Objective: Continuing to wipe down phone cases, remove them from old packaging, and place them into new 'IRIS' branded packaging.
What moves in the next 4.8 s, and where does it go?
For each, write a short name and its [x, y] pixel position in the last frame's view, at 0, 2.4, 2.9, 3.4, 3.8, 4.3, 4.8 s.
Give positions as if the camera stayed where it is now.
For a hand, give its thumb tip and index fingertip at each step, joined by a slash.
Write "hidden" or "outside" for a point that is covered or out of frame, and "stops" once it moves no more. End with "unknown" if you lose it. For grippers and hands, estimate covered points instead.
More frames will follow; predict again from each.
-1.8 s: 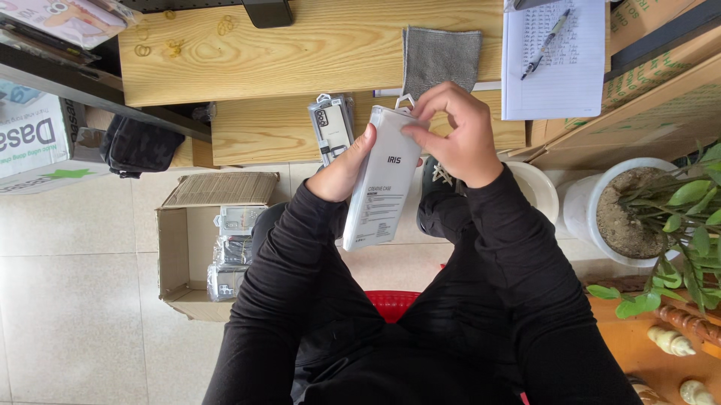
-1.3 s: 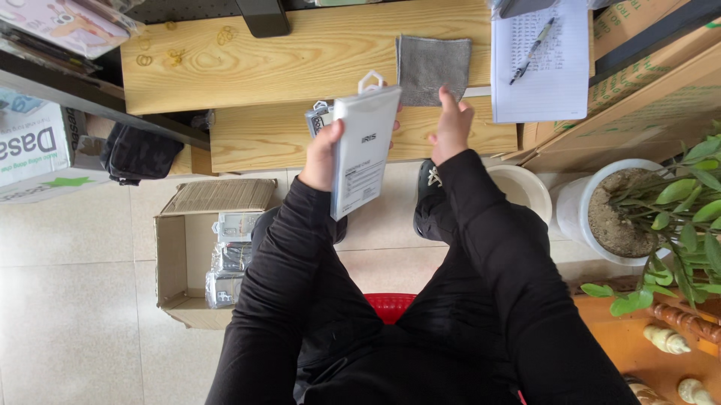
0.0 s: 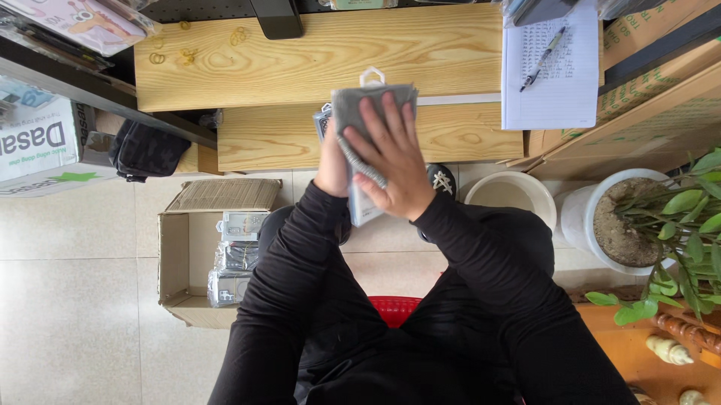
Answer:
packaged phone case with green trim: [370, 155] [371, 60] stops
gray cleaning cloth: [374, 121] [351, 177] [342, 196] [351, 194] [379, 199] [433, 157] [436, 162]
packaged phone case with dark purple trim: [323, 124] [323, 124] [298, 121] [291, 135] hidden [406, 70] [326, 138]
right hand: [358, 183]/[347, 134] [352, 152]/[356, 163] [338, 168]/[356, 161] [357, 168]/[361, 177] [361, 166]/[362, 173] [462, 122]/[439, 114] [444, 134]/[436, 138]

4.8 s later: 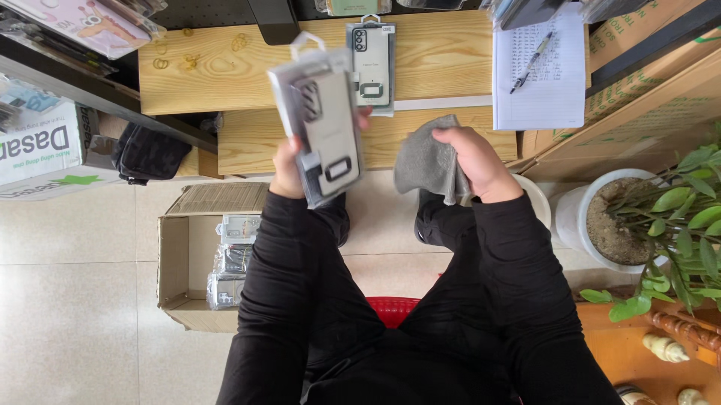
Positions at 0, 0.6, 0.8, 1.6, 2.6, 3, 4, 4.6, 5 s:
gray cleaning cloth: [429, 161] [398, 137] [400, 123] [411, 101] [384, 139] [345, 182] [393, 127] [343, 174] [419, 139]
packaged phone case with dark purple trim: [320, 126] [324, 122] [312, 112] [384, 139] [381, 139] [323, 120] [385, 156] [305, 120] [354, 123]
left hand: [291, 148]/[355, 104] [288, 125]/[361, 100] [269, 115]/[339, 86] [367, 128]/[402, 112] [360, 118]/[402, 113] [275, 107]/[332, 78] [365, 146]/[377, 118] [260, 106]/[314, 77] [366, 151]/[349, 82]
right hand: [436, 134]/[428, 138] [409, 160]/[410, 150] [421, 132]/[420, 124] [396, 141]/[403, 105] [364, 189]/[351, 141] [342, 227]/[316, 198] [372, 179]/[359, 135] [345, 220]/[315, 196] [446, 129]/[414, 107]

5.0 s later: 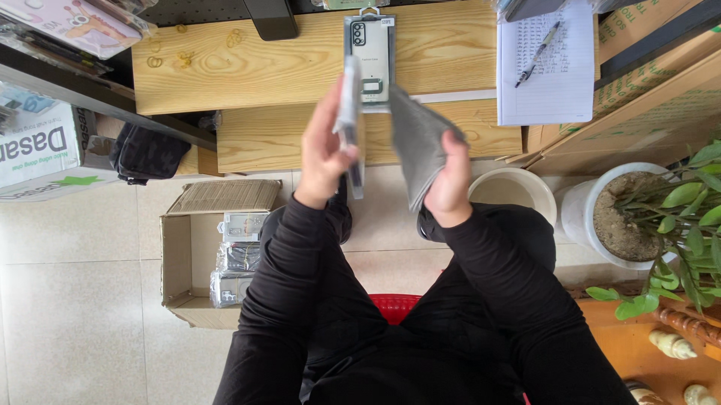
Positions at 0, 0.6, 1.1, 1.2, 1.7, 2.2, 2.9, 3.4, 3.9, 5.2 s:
gray cleaning cloth: [419, 141] [442, 133] [444, 123] [437, 121] [429, 132] [446, 124] [414, 116] [402, 149] [443, 122] [399, 135]
packaged phone case with dark purple trim: [351, 126] [392, 137] [401, 147] [388, 141] [369, 129] [370, 141] [366, 154] [345, 124] [391, 141] [383, 163]
left hand: [363, 155]/[345, 83] [412, 172]/[399, 110] [419, 177]/[414, 120] [412, 169]/[401, 113] [394, 157]/[384, 102] [395, 172]/[396, 112] [406, 175]/[390, 108] [381, 150]/[335, 87] [418, 174]/[403, 113] [350, 122]/[399, 129]
right hand: [447, 131]/[414, 107] [453, 142]/[439, 107] [455, 133]/[439, 99] [445, 138]/[432, 108] [430, 141]/[415, 101] [459, 127]/[426, 93] [408, 143]/[401, 104] [411, 154]/[391, 126] [466, 112]/[432, 88] [367, 199]/[354, 152]

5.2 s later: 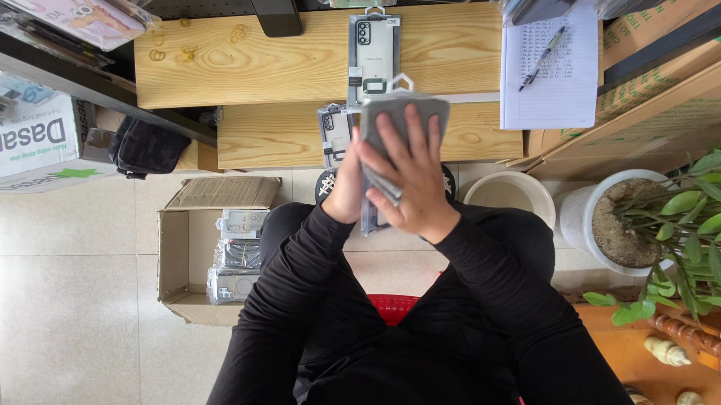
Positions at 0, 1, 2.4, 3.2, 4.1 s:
gray cleaning cloth: [402, 135] [429, 142] [392, 195] [411, 179] [418, 178]
packaged phone case with dark purple trim: [385, 163] [383, 170] [316, 130] [334, 164] [344, 167]
left hand: [354, 121]/[402, 129] [349, 141]/[399, 132] [307, 139]/[293, 99] [323, 196]/[314, 128] [337, 201]/[315, 137]
right hand: [369, 198]/[357, 151] [420, 198]/[404, 132] [430, 185]/[402, 163] [435, 177]/[398, 149] [437, 171]/[406, 147]

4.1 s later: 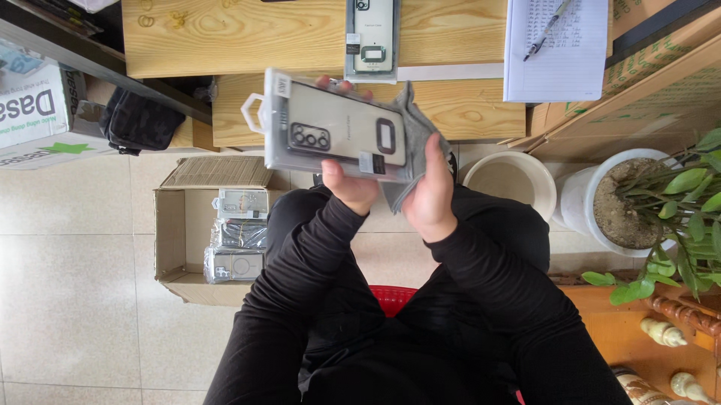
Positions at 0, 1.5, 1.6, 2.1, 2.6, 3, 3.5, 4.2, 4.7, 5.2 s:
gray cleaning cloth: [418, 144] [418, 105] [416, 100] [398, 126] [354, 179] [421, 143] [383, 129] [386, 174] [403, 112] [351, 176]
packaged phone case with dark purple trim: [341, 130] [392, 149] [400, 158] [392, 152] [341, 117] [343, 125] [358, 137] [304, 106] [392, 161] [335, 123]
left hand: [333, 165]/[311, 99] [369, 110]/[406, 98] [377, 118]/[418, 110] [358, 97]/[399, 98] [282, 85]/[352, 60] [293, 91]/[359, 71] [314, 99]/[370, 82] [246, 82]/[289, 51] [385, 108]/[413, 111] [292, 86]/[328, 72]
right hand: [439, 135]/[406, 112] [408, 166]/[401, 99] [401, 160]/[400, 93] [371, 190]/[358, 134] [345, 238]/[316, 203] [462, 145]/[450, 122] [374, 180]/[365, 134] [402, 174]/[391, 154] [389, 168]/[378, 102] [348, 224]/[322, 185]

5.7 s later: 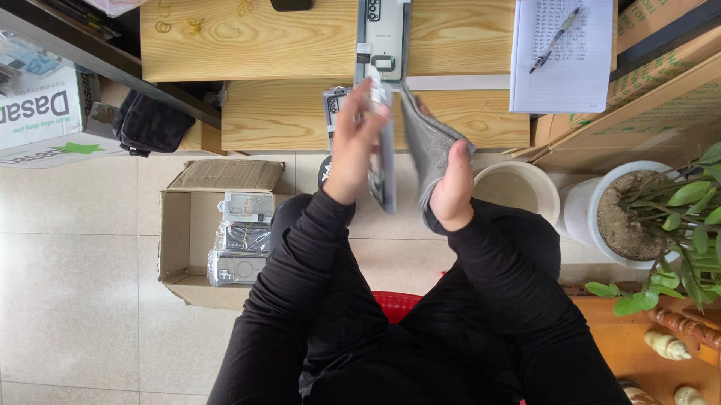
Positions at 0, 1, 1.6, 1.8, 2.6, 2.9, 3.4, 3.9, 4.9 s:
gray cleaning cloth: [428, 149] [365, 182] [437, 130] [413, 118] [404, 176] [452, 122] [426, 154] [424, 174] [407, 138]
packaged phone case with dark purple trim: [381, 144] [334, 122] [379, 151] [403, 165] [321, 117] [386, 150] [380, 143] [343, 114] [344, 111]
left hand: [383, 109]/[371, 83] [301, 79]/[318, 85] [364, 95]/[384, 93] [383, 103]/[418, 104] [260, 77]/[317, 58] [361, 99]/[383, 100] [357, 100]/[376, 106] [301, 83]/[323, 87] [325, 102]/[349, 87]
right hand: [460, 148]/[432, 120] [368, 210]/[350, 184] [462, 145]/[436, 111] [402, 164]/[390, 108] [446, 162]/[417, 148] [493, 131]/[467, 112] [448, 192]/[408, 144] [456, 179]/[407, 149] [400, 180]/[400, 128]

